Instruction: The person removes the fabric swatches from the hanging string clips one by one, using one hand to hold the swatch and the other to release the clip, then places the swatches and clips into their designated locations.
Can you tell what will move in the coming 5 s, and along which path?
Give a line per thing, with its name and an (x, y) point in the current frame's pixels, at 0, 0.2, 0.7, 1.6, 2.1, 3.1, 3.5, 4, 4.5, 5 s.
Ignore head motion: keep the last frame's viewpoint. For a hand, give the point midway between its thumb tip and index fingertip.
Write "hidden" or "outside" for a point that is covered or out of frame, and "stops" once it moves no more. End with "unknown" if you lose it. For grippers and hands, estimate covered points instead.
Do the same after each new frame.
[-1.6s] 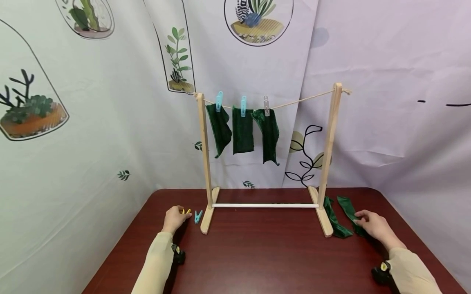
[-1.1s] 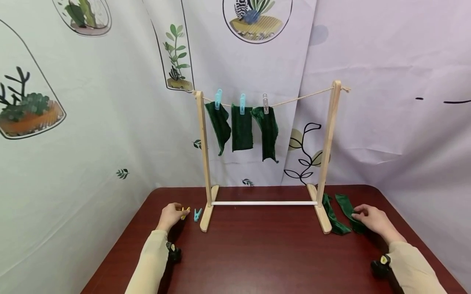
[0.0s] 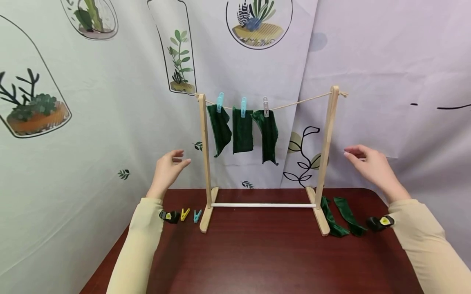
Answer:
left hand: (182, 155) (184, 144) (203, 121) (252, 103) (263, 99) (266, 100) stops
right hand: (345, 152) (344, 144) (325, 134) (292, 135) (280, 135) (269, 130) (269, 127) (274, 119) (276, 116) (276, 114)

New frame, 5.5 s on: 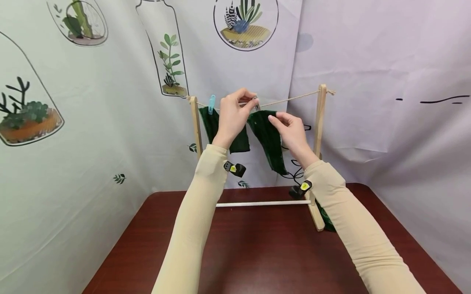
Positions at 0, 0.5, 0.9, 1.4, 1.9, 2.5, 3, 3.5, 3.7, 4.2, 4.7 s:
gray clothespin: (257, 105) (256, 104) (246, 104) (224, 106) (185, 116) (158, 144) (158, 177) (159, 191) (159, 195) (163, 203) (165, 210)
green fabric swatch: (269, 140) (276, 144) (289, 148) (300, 150) (319, 156) (345, 162) (363, 173) (367, 186) (365, 190) (365, 198) (361, 204)
left hand: (256, 97) (255, 97) (244, 97) (222, 100) (182, 113) (154, 143) (153, 173) (153, 190) (154, 195) (158, 203) (159, 209)
right hand: (268, 114) (273, 115) (282, 117) (294, 119) (312, 125) (342, 132) (358, 146) (360, 161) (360, 166) (362, 175) (360, 182)

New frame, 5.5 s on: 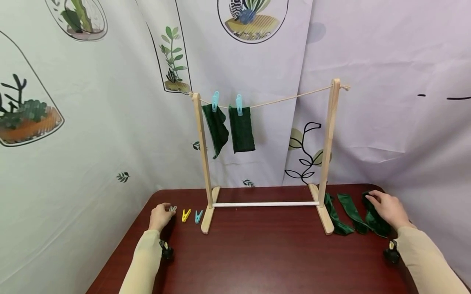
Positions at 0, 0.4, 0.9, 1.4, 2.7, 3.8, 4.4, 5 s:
left hand: (166, 209) (166, 211) (167, 212) (168, 212) (168, 216) (168, 216) (161, 196) (148, 155)
right hand: (369, 197) (374, 201) (377, 204) (379, 206) (377, 212) (376, 212) (374, 192) (383, 146)

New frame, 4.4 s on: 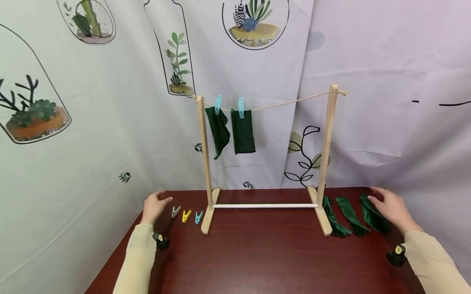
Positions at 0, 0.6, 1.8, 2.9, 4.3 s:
left hand: (162, 197) (151, 155) (192, 110) (234, 94) (239, 100)
right hand: (371, 194) (379, 149) (308, 119) (265, 127) (247, 116)

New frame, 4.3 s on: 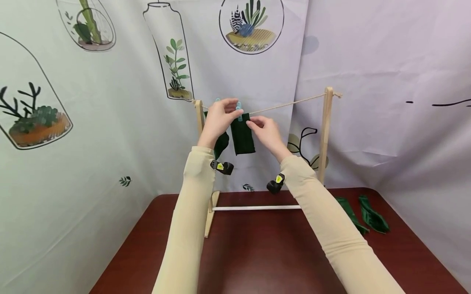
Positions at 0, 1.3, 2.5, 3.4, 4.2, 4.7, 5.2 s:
light blue clothespin: (239, 111) (239, 112) (228, 120) (202, 144) (181, 168) (177, 187) (177, 205)
green fabric swatch: (243, 134) (244, 135) (267, 156) (311, 176) (354, 197) (382, 219) (399, 245)
left hand: (237, 103) (237, 106) (226, 114) (199, 138) (177, 163) (172, 181) (173, 199)
right hand: (245, 119) (244, 120) (261, 135) (299, 153) (341, 171) (369, 191) (385, 218)

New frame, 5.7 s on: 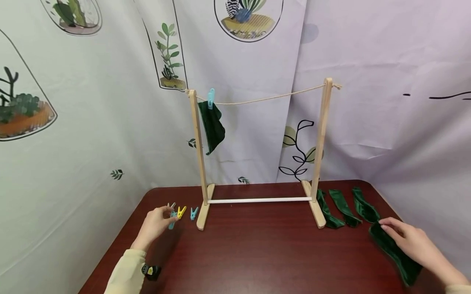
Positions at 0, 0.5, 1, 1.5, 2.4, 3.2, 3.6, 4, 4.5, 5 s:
light blue clothespin: (172, 220) (174, 230) stops
green fabric swatch: (396, 256) (398, 261) (391, 261) (390, 261) (388, 263) hidden hidden hidden (389, 251) (389, 251)
left hand: (170, 217) (171, 226) (171, 228) (172, 228) (173, 229) (172, 229) (172, 228) (170, 222) (172, 208) (176, 181)
right hand: (381, 227) (379, 237) (377, 245) (374, 249) (371, 252) unknown

